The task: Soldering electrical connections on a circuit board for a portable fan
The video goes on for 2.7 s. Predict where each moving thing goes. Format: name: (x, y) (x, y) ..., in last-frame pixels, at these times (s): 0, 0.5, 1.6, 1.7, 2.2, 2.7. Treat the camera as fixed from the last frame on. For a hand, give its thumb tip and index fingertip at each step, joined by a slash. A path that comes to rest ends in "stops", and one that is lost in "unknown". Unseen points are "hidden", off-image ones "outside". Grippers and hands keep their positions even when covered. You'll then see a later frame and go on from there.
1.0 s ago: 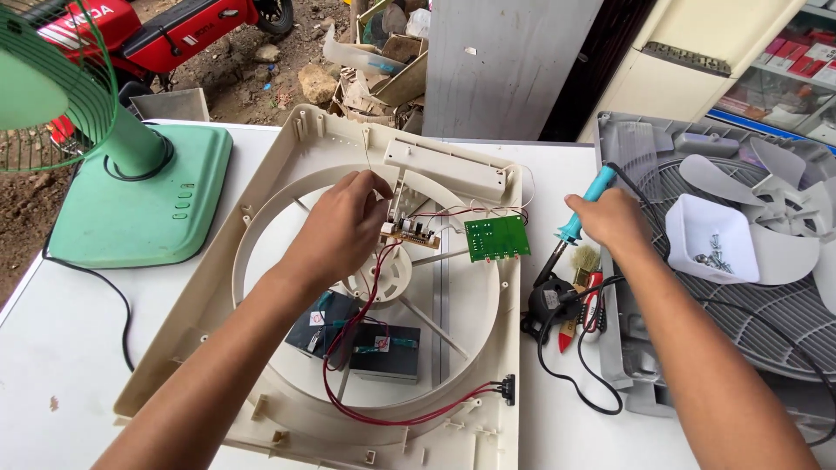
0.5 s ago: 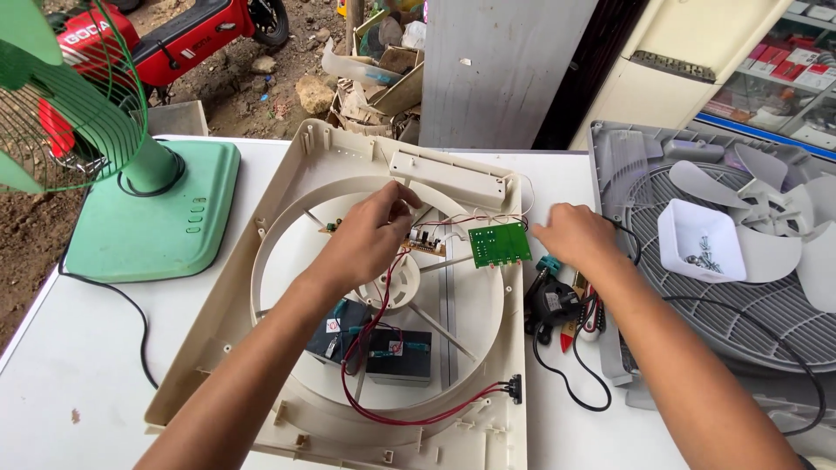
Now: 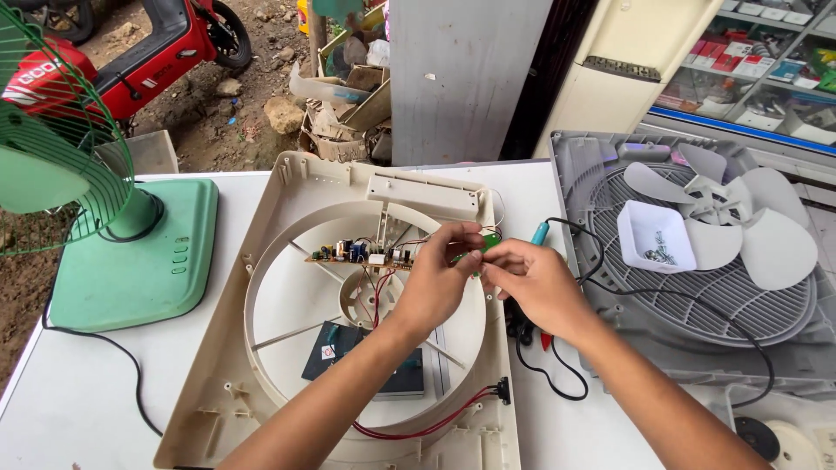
thin piece of wire: (482, 260) hidden (567, 276) (568, 280) (579, 290) (602, 304)
left hand: (476, 256)/(476, 230) (501, 287)/(493, 290) (561, 272)/(541, 303) (561, 278)/(534, 307) (548, 300)/(511, 312) (602, 301)/(591, 312)
right hand: (480, 269)/(477, 262) (516, 292)/(489, 258) (573, 276)/(564, 283) (576, 279)/(564, 285) (617, 279)/(606, 286) (607, 313)/(602, 293)

